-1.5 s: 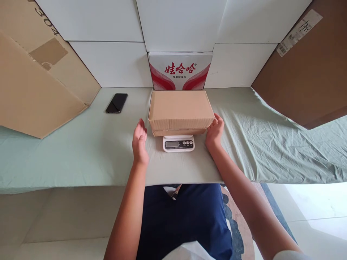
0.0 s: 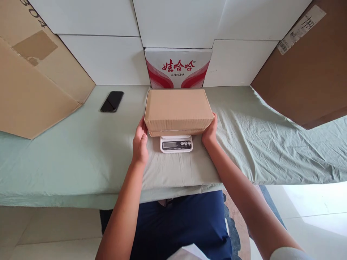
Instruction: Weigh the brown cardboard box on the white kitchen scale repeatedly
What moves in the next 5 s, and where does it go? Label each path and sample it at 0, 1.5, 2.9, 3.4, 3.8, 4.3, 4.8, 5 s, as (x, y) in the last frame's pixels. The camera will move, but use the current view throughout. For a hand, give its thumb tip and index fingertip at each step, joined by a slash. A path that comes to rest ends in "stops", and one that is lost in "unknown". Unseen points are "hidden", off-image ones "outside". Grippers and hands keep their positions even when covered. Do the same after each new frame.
small brown cardboard box: (178, 111) (178, 111) (178, 111) (178, 111) (177, 111) (176, 108) (175, 91) (174, 94)
left hand: (146, 134)/(144, 117) (148, 134)/(149, 122) (147, 134)/(151, 123) (148, 135)/(150, 120) (148, 134)/(151, 121) (145, 130)/(151, 120) (150, 101)/(156, 99) (149, 103)/(155, 100)
right hand: (212, 114)/(207, 114) (213, 113)/(205, 113) (222, 102)/(207, 107) (214, 109)/(202, 107) (212, 112)/(199, 112) (211, 114)/(196, 113) (194, 97)/(192, 92) (192, 100)/(190, 97)

